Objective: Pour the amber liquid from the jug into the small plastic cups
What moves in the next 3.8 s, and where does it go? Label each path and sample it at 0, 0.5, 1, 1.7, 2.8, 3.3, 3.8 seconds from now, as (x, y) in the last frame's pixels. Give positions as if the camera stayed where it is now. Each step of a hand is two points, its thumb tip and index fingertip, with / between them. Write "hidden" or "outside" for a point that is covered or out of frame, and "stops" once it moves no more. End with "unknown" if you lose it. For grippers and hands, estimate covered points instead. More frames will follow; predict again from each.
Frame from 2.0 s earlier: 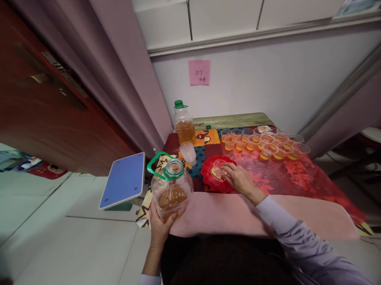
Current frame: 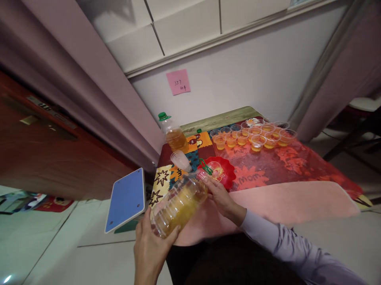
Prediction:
left hand: (174, 222)/(149, 208) (174, 217)/(149, 202) (173, 216)/(148, 200) (173, 216)/(145, 199) (172, 214)/(143, 196) (172, 213)/(142, 196) unknown

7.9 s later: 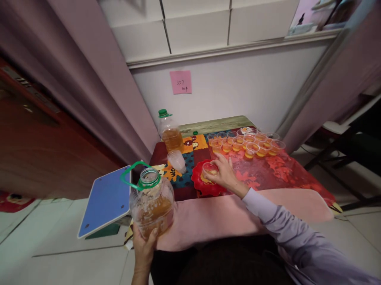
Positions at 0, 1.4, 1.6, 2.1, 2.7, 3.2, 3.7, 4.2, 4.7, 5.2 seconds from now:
open clear jug with green handle: (152, 206) (155, 205) (156, 204) (160, 204) (160, 203) (157, 203) (156, 199) (157, 197) (159, 198) (173, 196)
small clear plastic cup: (209, 172) hidden (240, 153) stops
small clear plastic cup: hidden hidden hidden (176, 159) (176, 148) (210, 172) stops
left hand: (156, 224)/(143, 212) (156, 225)/(142, 211) (156, 226)/(142, 212) (158, 227)/(142, 212) (159, 227)/(142, 212) (158, 225)/(143, 211) (157, 223)/(144, 209) (157, 222)/(144, 207) (160, 224)/(141, 209) (171, 219)/(146, 205)
right hand: (205, 175)/(210, 165) (216, 151)/(215, 149) (185, 163)/(180, 160) (179, 161)/(174, 162) (179, 151)/(180, 152) (214, 174)/(213, 177) (210, 175)/(211, 161) (208, 174)/(212, 157) (190, 199)/(189, 180) (194, 186)/(186, 172)

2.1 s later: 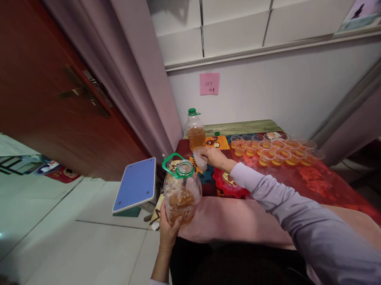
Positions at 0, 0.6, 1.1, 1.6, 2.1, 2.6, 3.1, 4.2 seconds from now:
open clear jug with green handle: (182, 194) (182, 192) (180, 192) (179, 188) (180, 186) (181, 188) (197, 187) (197, 190)
small clear plastic cup: (199, 154) (202, 143) (231, 171) stops
left hand: (180, 214)/(166, 197) (181, 213)/(166, 198) (180, 212)/(167, 197) (180, 210)/(167, 195) (180, 209)/(168, 193) (182, 211)/(166, 195) (192, 209)/(171, 191) (169, 195)/(172, 190)
right hand: (203, 156)/(198, 157) (205, 147)/(205, 148) (236, 174)/(234, 177) (231, 175)/(234, 160) (230, 173)/(235, 157) (215, 193)/(212, 175) (221, 180)/(211, 167) (225, 172)/(218, 166)

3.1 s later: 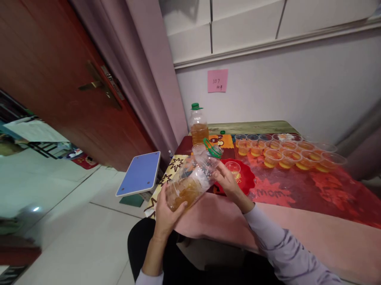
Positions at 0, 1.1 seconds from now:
left hand: (184, 202)/(167, 183) (162, 184)/(167, 182)
right hand: (212, 173)/(206, 161) (220, 168)/(215, 162)

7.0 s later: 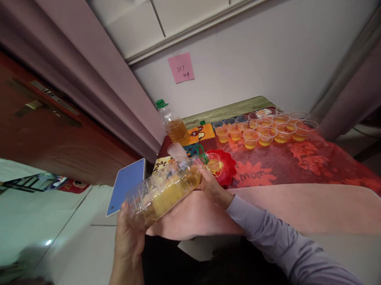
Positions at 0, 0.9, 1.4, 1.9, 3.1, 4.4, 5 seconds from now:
small clear plastic cup: (213, 163) (213, 163) (213, 163) (213, 163) (235, 141) stops
left hand: (130, 198)/(141, 196) (147, 214)/(144, 195) (164, 212)/(145, 196) (160, 210)/(143, 198) (160, 207)/(143, 197) (161, 210)/(142, 199) (161, 213)/(143, 199)
right hand: (198, 163)/(187, 166) (190, 178)/(189, 171) (181, 172)/(179, 165) (210, 166)/(211, 150) (232, 142)/(235, 127) (214, 155)/(214, 148) (182, 152)/(183, 154)

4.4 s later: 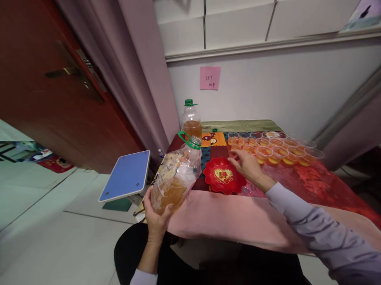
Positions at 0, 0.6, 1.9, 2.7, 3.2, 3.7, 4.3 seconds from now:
open clear jug with green handle: (177, 177) (177, 180) (175, 178) (175, 177) (182, 178) (189, 180) (180, 183)
left hand: (171, 201)/(150, 187) (171, 204)/(150, 188) (171, 200)/(151, 187) (170, 201)/(150, 187) (174, 203)/(152, 186) (177, 207)/(156, 183) (162, 201)/(142, 182)
right hand: (228, 159)/(228, 154) (199, 150)/(198, 152) (228, 172)/(225, 173) (227, 170)/(226, 157) (209, 168)/(202, 158) (213, 167)/(208, 161) (210, 170)/(205, 164)

